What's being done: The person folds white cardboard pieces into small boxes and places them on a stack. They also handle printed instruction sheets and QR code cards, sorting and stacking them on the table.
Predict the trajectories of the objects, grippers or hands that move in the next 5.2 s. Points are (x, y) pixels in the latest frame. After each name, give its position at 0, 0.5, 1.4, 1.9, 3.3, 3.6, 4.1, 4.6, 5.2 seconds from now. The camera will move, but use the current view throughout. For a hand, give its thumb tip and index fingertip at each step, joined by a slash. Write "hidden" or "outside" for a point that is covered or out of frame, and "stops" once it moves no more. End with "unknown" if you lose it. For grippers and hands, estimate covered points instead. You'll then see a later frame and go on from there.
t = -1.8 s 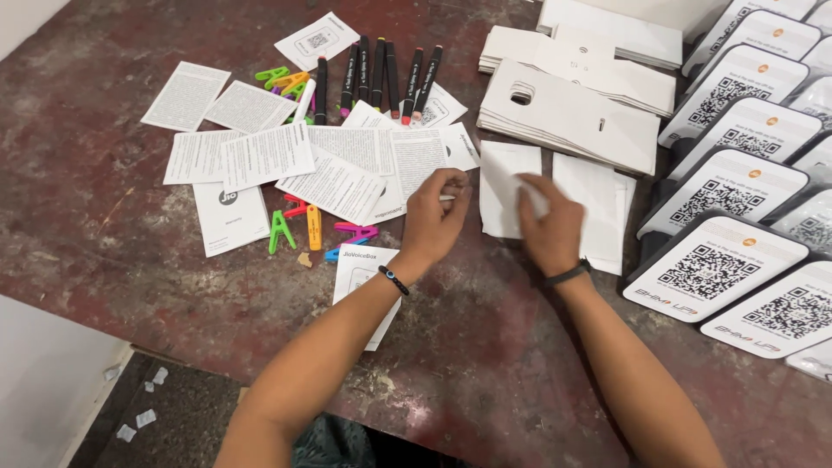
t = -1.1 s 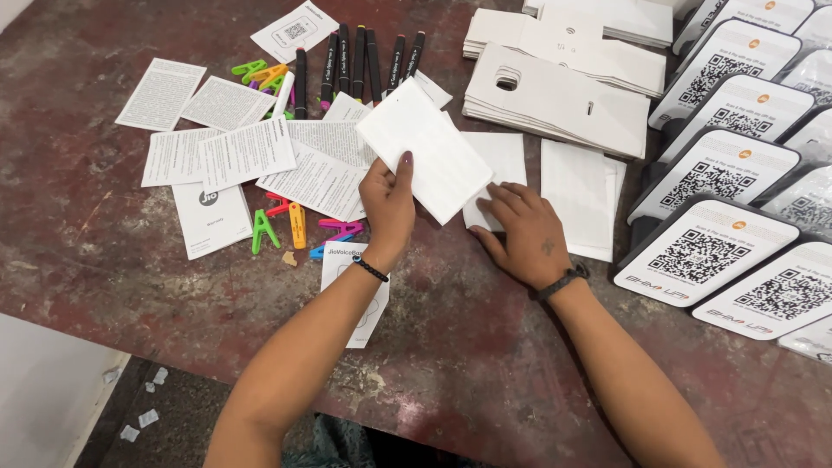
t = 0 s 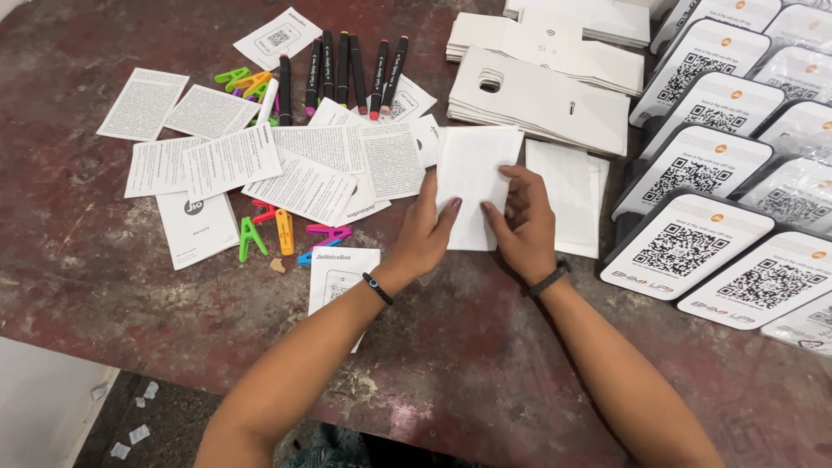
white paper sleeve: (476, 186) (563, 188) (564, 188) (563, 189) (566, 192) stops
dense text instruction sheet: (394, 161) (394, 161) (394, 161) (394, 161) (394, 161) (394, 161) (393, 161) (419, 135) (419, 136)
printed guidelines sheet: (300, 187) (300, 187) (300, 187) (300, 187) (300, 187) (297, 187) (332, 173) (341, 167) (362, 170)
left hand: (457, 197)/(444, 159) (530, 201)/(533, 178) (539, 188)/(541, 164) (541, 194)/(537, 168) (498, 189)/(494, 174) (360, 164)/(348, 146) (356, 161)/(358, 151) (352, 176)/(312, 141) (363, 181)/(325, 150)
right hand: (482, 203)/(502, 167) (569, 197)/(576, 177) (550, 204)/(569, 179) (550, 204)/(566, 178) (519, 218)/(536, 183) (416, 208)/(425, 167) (382, 189)/(393, 148) (428, 146)/(466, 112) (428, 144)/(431, 134)

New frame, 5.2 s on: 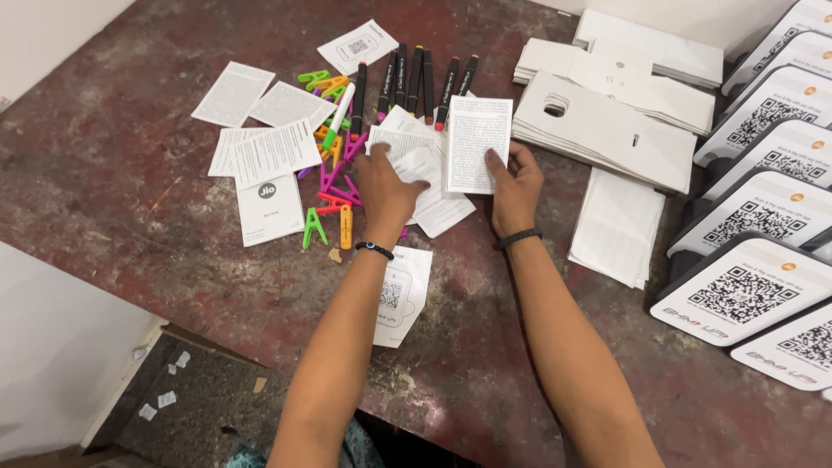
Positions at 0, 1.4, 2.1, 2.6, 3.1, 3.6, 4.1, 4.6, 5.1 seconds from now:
dense text instruction sheet: (478, 144) (535, 199) (545, 194) (536, 207) (526, 211) (521, 207) (511, 201) (511, 201) (529, 173)
Jio warranty card: (484, 150) (484, 150) (484, 150) (484, 150) (458, 138) (433, 124) stops
left hand: (421, 181)/(390, 147) (524, 196)/(509, 158) (526, 201)/(525, 180) (514, 183)/(508, 158) (478, 195)/(481, 161) (456, 183)/(462, 151) (476, 185)/(492, 167) (476, 182)/(490, 165) (488, 189)/(490, 168)
right hand: (489, 153)/(493, 143) (552, 198)/(571, 164) (552, 205)/(573, 182) (562, 199)/(571, 177) (577, 201)/(578, 188) (545, 195)/(570, 184) (498, 230)/(518, 190) (504, 233)/(521, 196) (542, 202)/(547, 192)

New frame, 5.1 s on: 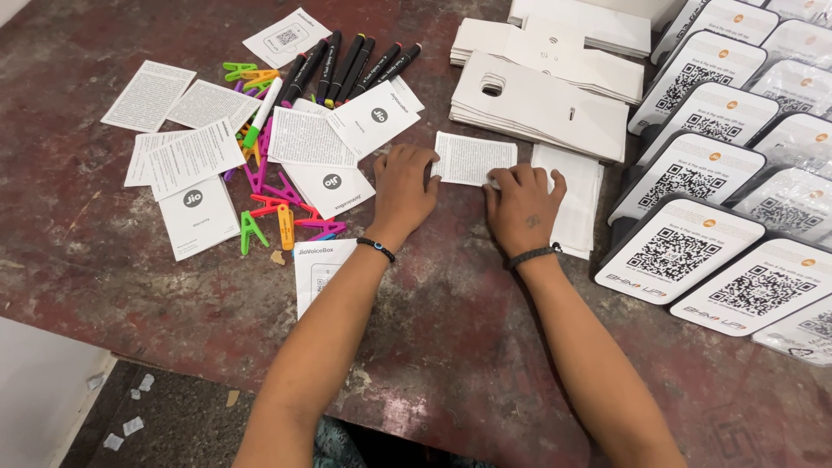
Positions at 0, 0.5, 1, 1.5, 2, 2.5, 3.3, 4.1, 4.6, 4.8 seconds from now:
dense text instruction sheet: (474, 160) (484, 154) (485, 153) (500, 157) (500, 157) (500, 157) (500, 157) (500, 157) (500, 157) hidden
Jio warranty card: (373, 120) (373, 120) (373, 120) (372, 116) (377, 118) (387, 121) (447, 150) (479, 151) (469, 157) (465, 150)
JioVoiceBox QR code card: (400, 96) (400, 96) (400, 96) (400, 96) (382, 96) (393, 103) hidden hidden hidden hidden
left hand: (435, 180)/(434, 158) (435, 184)/(441, 166) (431, 176)/(434, 159) (331, 153)/(318, 139) (361, 161)/(366, 128) (359, 158)/(365, 132) (419, 160)/(417, 127) (450, 164)/(438, 134) (450, 164)/(445, 153) (449, 163)/(443, 154)
right hand: (488, 187)/(492, 177) (493, 183)/(500, 176) (490, 183)/(502, 171) (388, 131)/(415, 100) (393, 127)/(404, 105) (405, 125)/(423, 97) (477, 148)/(478, 137) (495, 164)/(504, 152) (510, 160)/(528, 130) (497, 166)/(515, 136)

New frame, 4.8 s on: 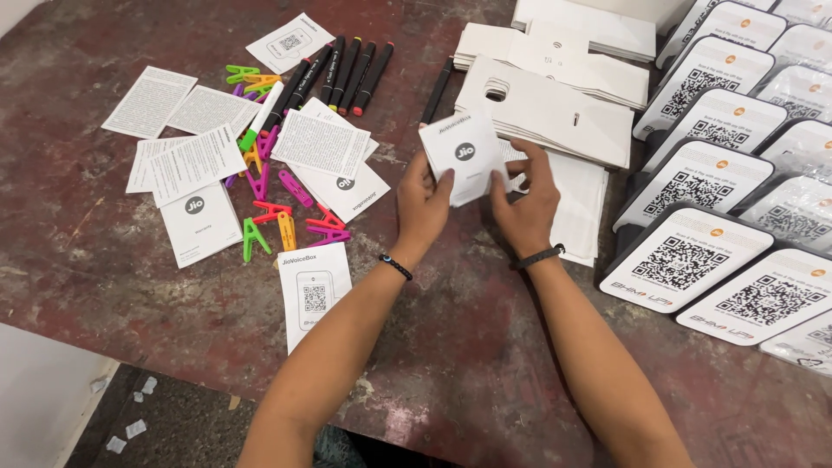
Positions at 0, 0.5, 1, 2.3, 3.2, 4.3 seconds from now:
Jio warranty card: (467, 157) (484, 154) (494, 164) (486, 161) (497, 161) (497, 161)
dense text instruction sheet: (320, 143) (320, 143) (320, 143) (320, 143) (324, 138) (445, 142)
Jio warranty card: (343, 182) (343, 182) (343, 182) (343, 182) (313, 179) (414, 164)
left hand: (450, 170)/(444, 161) (458, 173)/(449, 158) (454, 188)/(448, 160) (446, 205)/(444, 163) (357, 150)/(335, 131) (397, 139)/(390, 127)
right hand: (499, 173)/(516, 143) (523, 163)/(533, 142) (526, 168)/(536, 141) (491, 187)/(496, 177) (359, 154)/(354, 120) (476, 154)/(471, 155)

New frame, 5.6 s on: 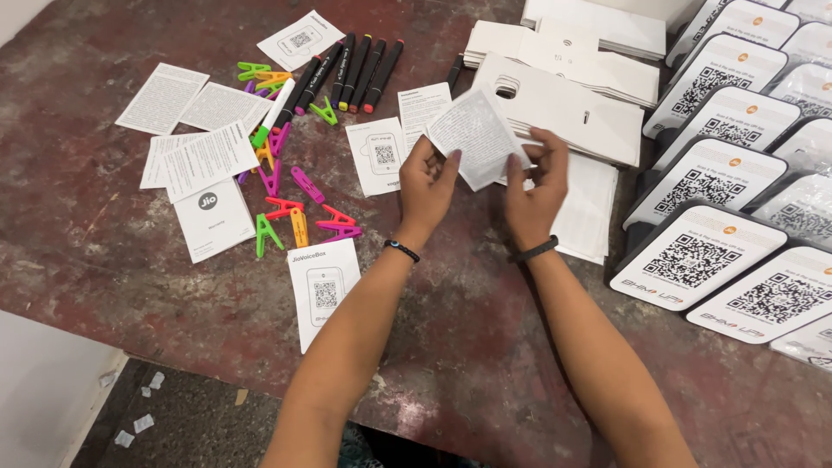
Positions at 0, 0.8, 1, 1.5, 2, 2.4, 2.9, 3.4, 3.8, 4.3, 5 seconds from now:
dense text instruction sheet: (476, 138) (481, 152) (482, 151) (501, 147) stops
JioVoiceBox QR code card: (380, 156) (380, 156) (380, 156) (380, 156) (383, 148) (383, 151) (387, 149) (394, 129) (395, 133) (395, 105) (428, 125)
printed guidelines sheet: (424, 113) (424, 113) (424, 113) (424, 113) (424, 113) (422, 116) (413, 122) (420, 110) (423, 117) (426, 116) (445, 142)
left hand: (459, 151)/(454, 137) (456, 161)/(440, 143) (456, 161)/(443, 146) (458, 159)/(453, 146) (387, 146)/(354, 139) (393, 151)/(352, 143) (383, 152)/(359, 149) (389, 129)/(367, 120) (394, 128)/(363, 112) (403, 139)/(392, 114) (422, 132)/(414, 117)
right hand: (513, 158)/(531, 134) (494, 165)/(516, 142) (482, 184)/(496, 157) (502, 179)/(503, 169) (455, 180)/(461, 149) (436, 170)/(439, 149) (431, 179)/(430, 152) (432, 175)/(421, 150) (419, 180)/(417, 145) (446, 155)/(473, 117) (469, 143)/(476, 128)

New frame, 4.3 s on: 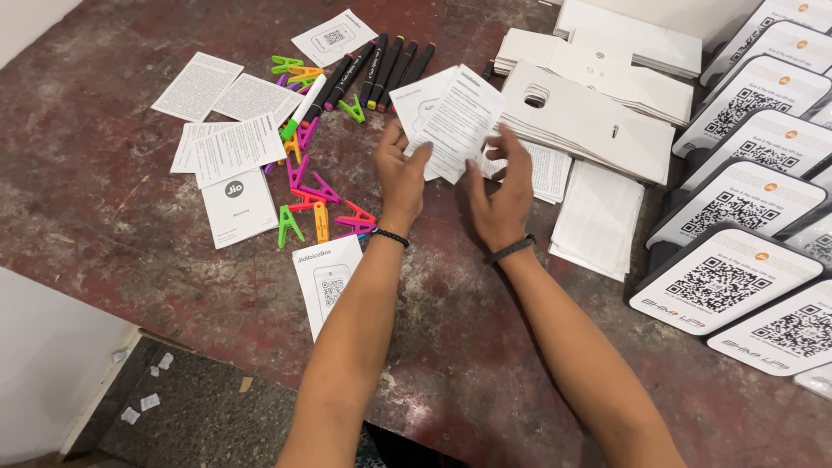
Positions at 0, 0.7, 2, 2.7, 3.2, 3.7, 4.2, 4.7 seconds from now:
JioVoiceBox QR code card: (424, 110) (456, 132) hidden hidden hidden hidden hidden hidden
printed guidelines sheet: (456, 124) (473, 151) (483, 143) (522, 161) (515, 162) (508, 163) (519, 169) (519, 169)
JioVoiceBox QR code card: (330, 287) (330, 287) (330, 287) (330, 287) (330, 287) (330, 287) (332, 287) (371, 217)
Jio warranty card: (239, 205) (239, 205) (239, 205) (239, 205) (239, 205) (239, 205) (244, 201) (275, 209)
printed guidelines sheet: (239, 149) (239, 149) (239, 149) (239, 149) (239, 149) (239, 149) (239, 149) (262, 148)
left hand: (429, 145)/(420, 119) (450, 139)/(442, 124) (443, 136)/(437, 118) (485, 185)/(485, 149) (472, 177)/(479, 153) (469, 168)/(476, 148) (263, 177)/(175, 155) (261, 187)/(213, 160)
right hand: (473, 163)/(503, 127) (497, 153)/(504, 138) (527, 145)/(538, 126) (556, 157)/(565, 148) (505, 184)/(521, 157) (496, 185)/(504, 163) (348, 345)/(325, 287) (386, 264)/(381, 245)

